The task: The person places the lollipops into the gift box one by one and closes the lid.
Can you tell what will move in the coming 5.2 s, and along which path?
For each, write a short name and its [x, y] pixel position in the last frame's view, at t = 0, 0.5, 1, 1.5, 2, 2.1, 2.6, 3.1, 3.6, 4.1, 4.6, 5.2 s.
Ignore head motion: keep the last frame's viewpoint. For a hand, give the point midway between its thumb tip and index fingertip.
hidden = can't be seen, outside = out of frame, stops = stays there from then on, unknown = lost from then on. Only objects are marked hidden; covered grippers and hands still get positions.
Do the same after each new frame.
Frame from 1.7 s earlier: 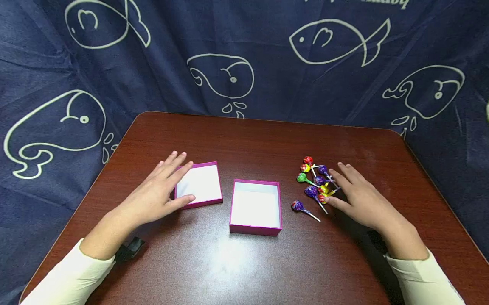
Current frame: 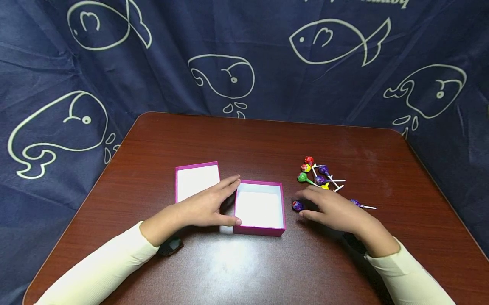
purple lollipop: [298, 206] [297, 206] [296, 206] [299, 197] [287, 193] [283, 195] [260, 200] [251, 211] [248, 215] [246, 218] [246, 222] [246, 224]
right hand: [300, 206] [300, 207] [300, 207] [302, 198] [291, 196] [287, 198] [265, 202] [256, 212] [254, 215] [252, 216] [255, 217] [261, 198]

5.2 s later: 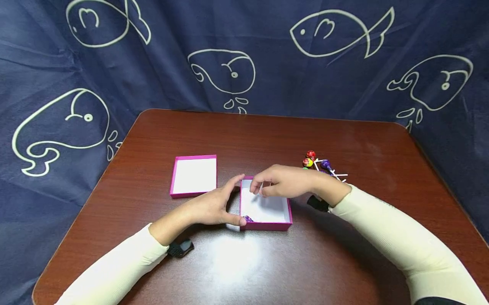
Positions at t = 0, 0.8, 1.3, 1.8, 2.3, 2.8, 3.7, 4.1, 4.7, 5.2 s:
purple lollipop: [314, 184] [314, 184] [314, 184] [311, 185] [307, 183] [299, 180] [265, 187] [255, 200] [255, 214] [256, 215]
right hand: [263, 193] [309, 180] [315, 187] [315, 189] [312, 183] [303, 182] [269, 191] [260, 203] [260, 213] [263, 214]

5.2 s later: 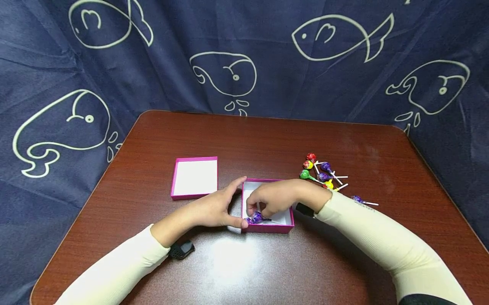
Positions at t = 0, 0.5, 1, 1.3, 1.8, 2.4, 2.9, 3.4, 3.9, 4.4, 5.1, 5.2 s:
green lollipop: [305, 175] [305, 175] [305, 175] [305, 175] [305, 175] [305, 175] [305, 176] [303, 173] [298, 170] [289, 170] [270, 182] [266, 186]
right hand: [264, 216] [264, 213] [273, 190] [287, 176] [304, 168] [306, 174] [307, 176] [306, 175] [302, 171] [293, 170] [274, 185] [270, 189]

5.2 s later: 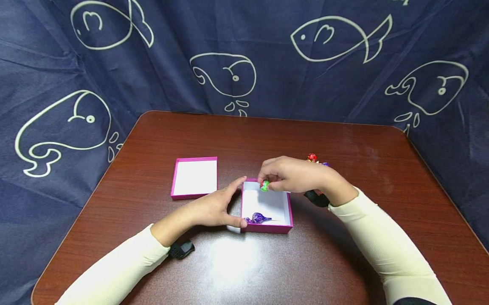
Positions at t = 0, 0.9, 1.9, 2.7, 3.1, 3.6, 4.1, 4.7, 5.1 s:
green lollipop: [265, 186] [251, 207] [249, 209] stops
right hand: [269, 188] [255, 208] [255, 209] [260, 199] [285, 185] [326, 185] [354, 197] [357, 201] [357, 204]

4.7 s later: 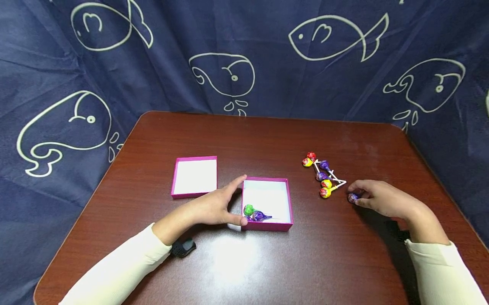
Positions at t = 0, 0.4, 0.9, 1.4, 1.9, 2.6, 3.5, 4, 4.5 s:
purple lollipop: [353, 197] [353, 199] [350, 196] [336, 192] [322, 191] [306, 191] [289, 192] [280, 192] [270, 191]
right hand: [356, 199] [356, 201] [354, 199] [340, 195] [326, 194] [312, 196] [294, 197] [285, 195] [273, 194]

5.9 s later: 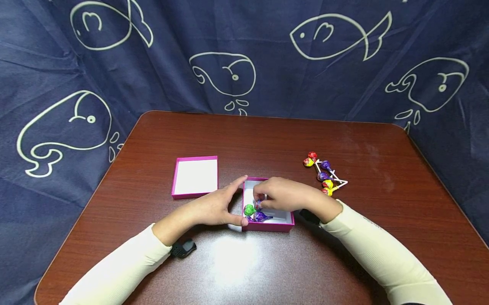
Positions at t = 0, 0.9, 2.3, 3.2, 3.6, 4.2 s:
yellow and red lollipop: [328, 191] [328, 191] [328, 191] [329, 196] [324, 195] [309, 186]
right hand: [264, 205] [262, 204] [326, 188] [331, 197] [328, 196] [315, 190]

